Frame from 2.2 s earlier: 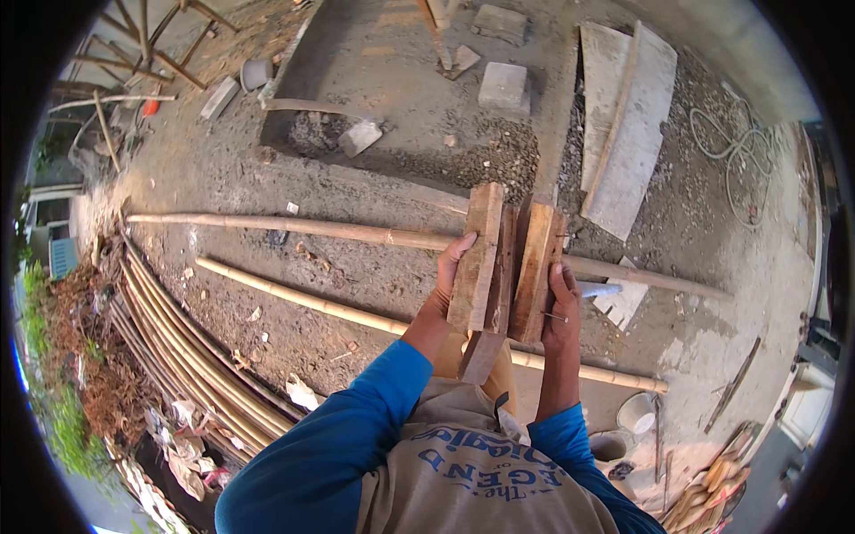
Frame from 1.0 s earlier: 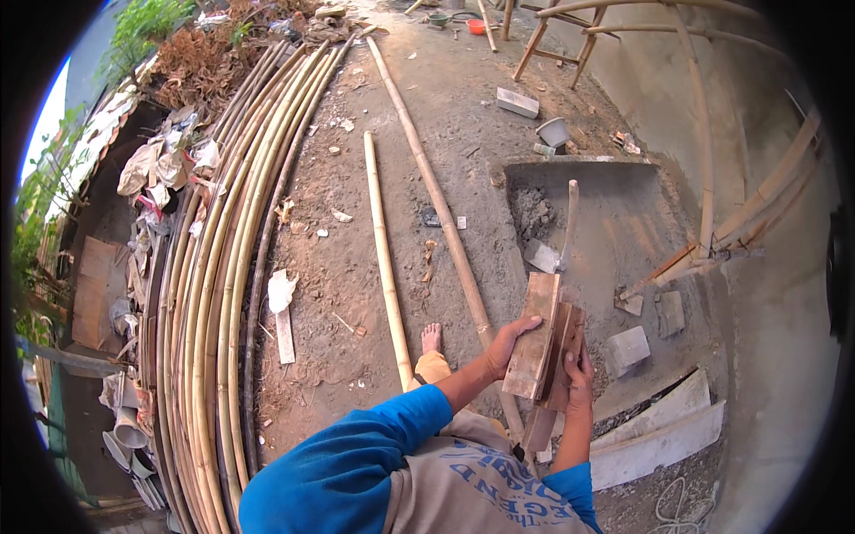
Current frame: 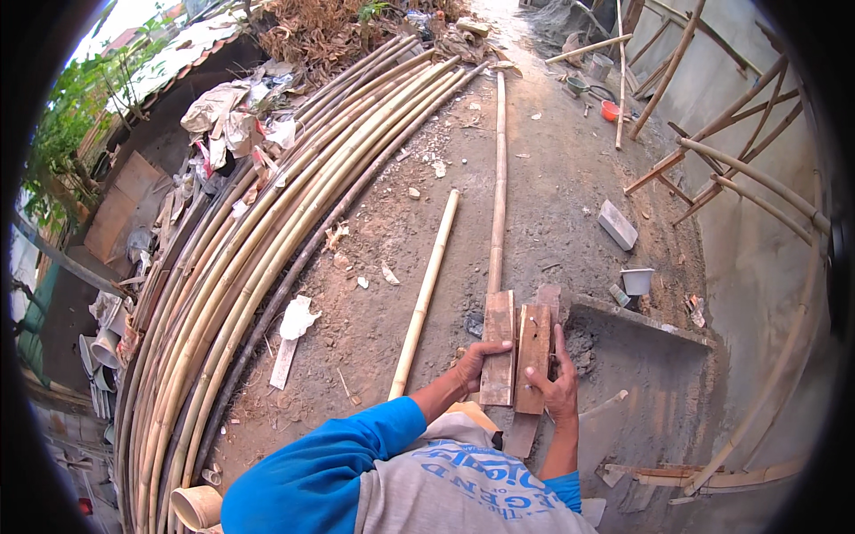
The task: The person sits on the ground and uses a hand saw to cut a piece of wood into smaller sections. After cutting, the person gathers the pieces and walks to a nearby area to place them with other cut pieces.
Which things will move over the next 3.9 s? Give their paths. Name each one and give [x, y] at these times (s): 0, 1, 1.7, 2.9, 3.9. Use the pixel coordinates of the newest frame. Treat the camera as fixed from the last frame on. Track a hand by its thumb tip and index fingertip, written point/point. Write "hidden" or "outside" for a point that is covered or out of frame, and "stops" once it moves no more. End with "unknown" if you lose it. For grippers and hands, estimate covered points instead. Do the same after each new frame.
bundle of short cut wood blocks: [521, 354] [529, 174] [550, 125] [570, 78] [557, 47]
left hand: [508, 346]/[524, 344] [511, 152]/[524, 163] [545, 105]/[551, 115] [569, 60]/[571, 66] [554, 33]/[554, 38]
right hand: [532, 372]/[556, 326] [532, 153]/[545, 129] [567, 103]/[578, 102] [606, 128]/[613, 134] [592, 96]/[592, 97]

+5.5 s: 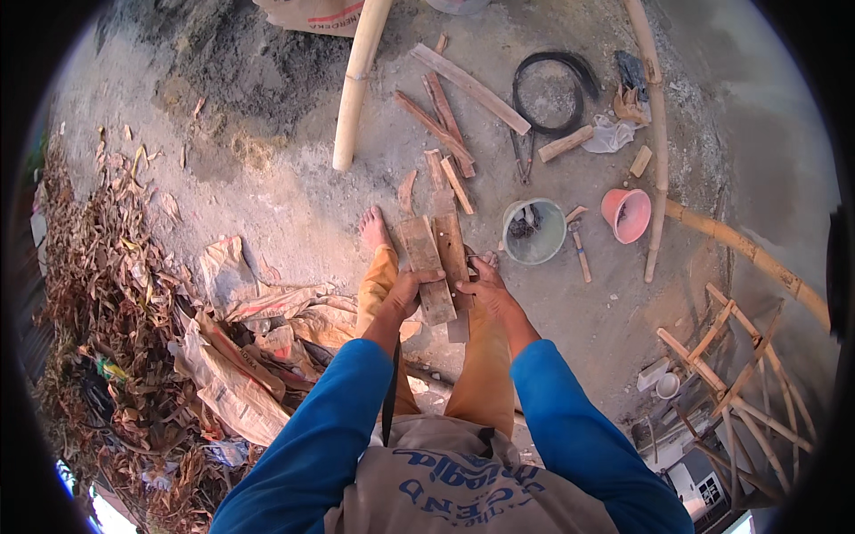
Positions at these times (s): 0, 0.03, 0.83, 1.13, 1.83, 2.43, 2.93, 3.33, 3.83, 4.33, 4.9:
bundle of short cut wood blocks: [437, 263] [432, 263] [415, 195] [423, 193] stops
reddish-brown wooden plank: [446, 116] [446, 116] [446, 116] [446, 116] [436, 112] [428, 109] [425, 104] [413, 139] [398, 176] [416, 192] [484, 264]
pale wooden plank with a dark crack: [472, 88] [472, 88] [472, 88] [472, 88] [472, 88] [472, 88] [472, 88] [472, 88] [463, 81] [469, 139] [550, 207]
left hand: [440, 273]/[440, 258] [438, 269]/[436, 254] [439, 230]/[433, 216] [451, 274]/[450, 256] [447, 257]/[444, 234] [451, 246]/[446, 229] [444, 236]/[438, 223] [426, 192]/[421, 192] [413, 209]/[410, 211] [425, 220]/[422, 218] [474, 297]/[486, 275]
right hand: [454, 285]/[466, 256] [451, 281]/[461, 253] [448, 214]/[451, 200] [464, 202]/[466, 197] [442, 127]/[456, 120] [440, 127]/[449, 124] [442, 125]/[450, 114] [430, 162]/[427, 164] [486, 109]/[495, 95] [478, 157]/[470, 157] [535, 276]/[532, 253]

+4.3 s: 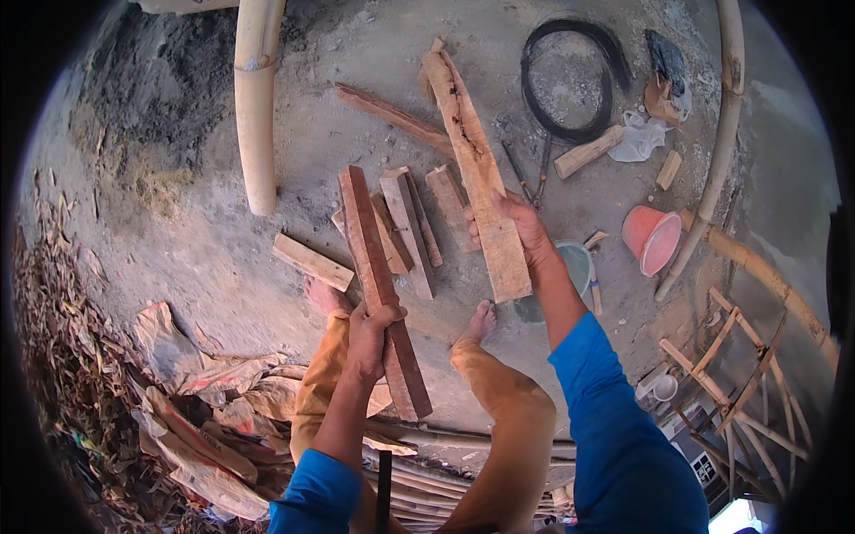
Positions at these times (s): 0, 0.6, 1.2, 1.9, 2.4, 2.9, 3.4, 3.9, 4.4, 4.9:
reddish-brown wooden plank: [381, 291] [504, 459] outside hidden hidden hidden hidden hidden outside outside
pale wooden plank with a dark crack: [478, 171] [619, 338] hidden hidden hidden outside outside outside outside [493, 503]
left hand: [400, 311]/[395, 300] [487, 466]/[501, 407] outside/[659, 513] outside outside unknown
right hand: [490, 199]/[473, 193] [583, 438]/[580, 395] [712, 531]/[732, 500] [740, 527]/[759, 498] unknown

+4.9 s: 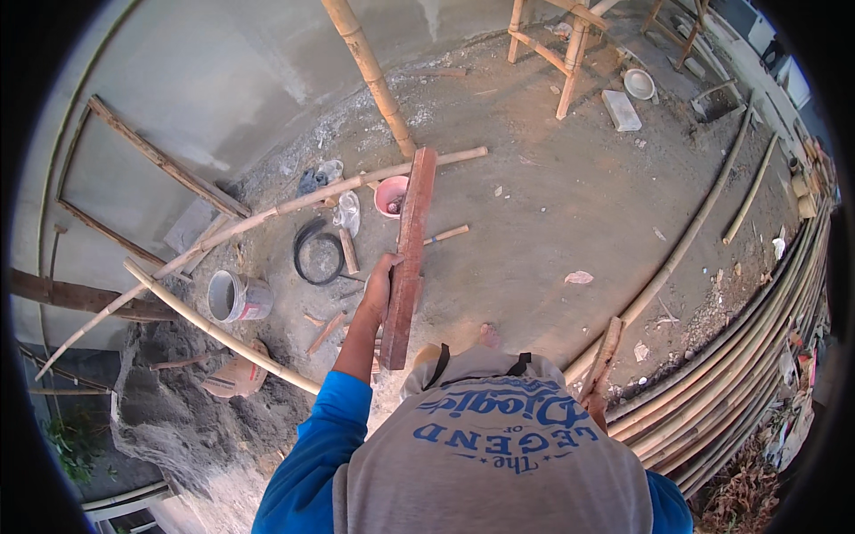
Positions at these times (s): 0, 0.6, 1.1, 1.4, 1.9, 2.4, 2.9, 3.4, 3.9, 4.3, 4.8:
reddish-brown wooden plank: [407, 258] [420, 342] [529, 165] [543, 154] [515, 230] [490, 90] [457, 25] [434, 69] [469, 98] [479, 97] [474, 108]
pale wooden plank with a dark crack: [601, 367] [630, 337] [652, 310] [661, 257] [653, 178] [545, 25] [473, 18] [426, 60] [467, 97] [480, 102] [477, 116]
left hand: [402, 258]/[413, 267] [426, 352]/[410, 348] [536, 171]/[518, 173] [547, 169]/[526, 168] [539, 242]/[524, 256] [504, 94]/[497, 100] [474, 26]/[468, 34] [451, 63]/[443, 75] [480, 88]/[477, 103] stops
right hand: [585, 390]/[586, 389] [574, 385]/[576, 386] [638, 331]/[638, 337] [655, 272]/[656, 282] [660, 191]/[663, 189] [550, 34]/[548, 34] [474, 8]/[460, 16] [440, 62]/[442, 71] [494, 75]/[498, 75] [465, 85]/[469, 85] [458, 86]/[456, 81]

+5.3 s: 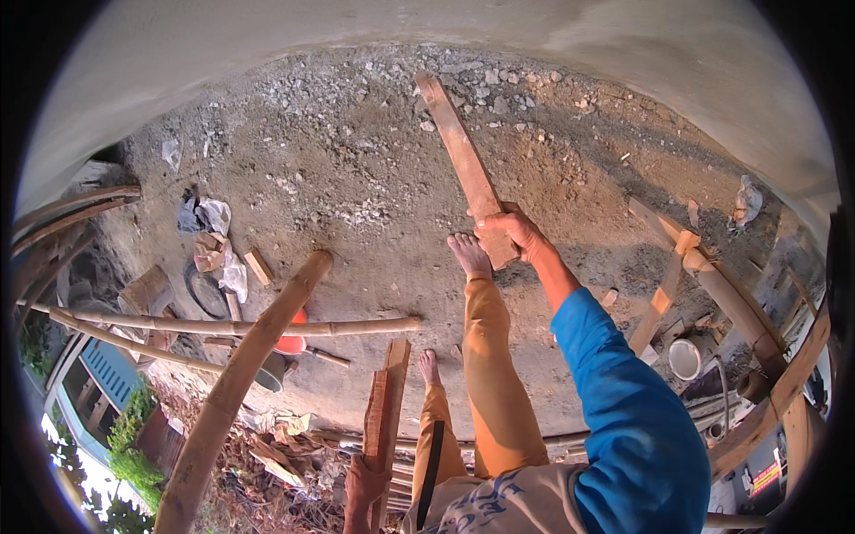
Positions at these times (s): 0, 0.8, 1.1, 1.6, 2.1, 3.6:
reddish-brown wooden plank: [371, 441] [354, 438] [353, 444] [385, 446] [424, 447] [622, 484]
pale wooden plank with a dark crack: [389, 421] [369, 424] [365, 432] [404, 438] [447, 442] hidden
thin flat brown wooden slat: [466, 167] [492, 134] [492, 134] [492, 134] [492, 134] hidden
left hand: [389, 473]/[360, 461] [368, 462]/[345, 447] [360, 465]/[348, 452] [342, 467]/[330, 451] [407, 460]/[398, 446] [604, 487]/[610, 477]
right hand: [482, 219]/[473, 215] [537, 335]/[566, 305] [496, 422]/[498, 423] [505, 456]/[506, 450] [501, 482]/[500, 479] [536, 480]/[532, 479]

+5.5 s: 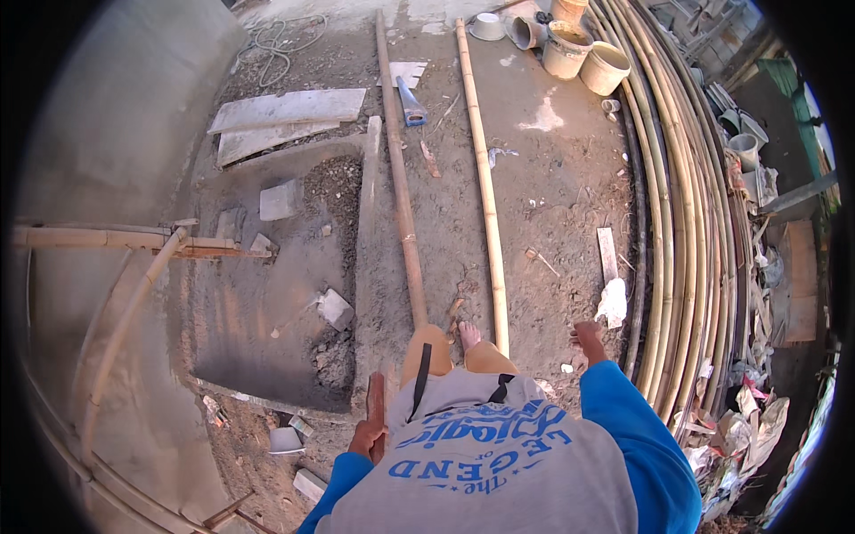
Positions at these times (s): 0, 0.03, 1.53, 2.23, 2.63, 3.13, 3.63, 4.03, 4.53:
reddish-brown wooden plank: [374, 411] [376, 405] [364, 160] [356, 141] [354, 144] [343, 131] [366, 122] stops
pale wooden plank with a dark crack: [383, 406] [384, 399] [370, 161] [361, 142] [358, 144] [338, 137] stops
left hand: [386, 425]/[378, 430] [387, 419]/[379, 425] [377, 163]/[358, 172] [369, 148]/[350, 155] [366, 151]/[351, 156] [346, 143]/[335, 142] [371, 130]/[360, 128] [378, 132]/[367, 133] [376, 132]/[366, 133]
right hand: [573, 323]/[572, 324] [574, 310]/[574, 311] [512, 92]/[516, 98] [447, 53]/[448, 55] [424, 75]/[425, 77] [416, 98]/[412, 97] [409, 90]/[405, 87] [411, 93]/[407, 88] [399, 90]/[398, 98]

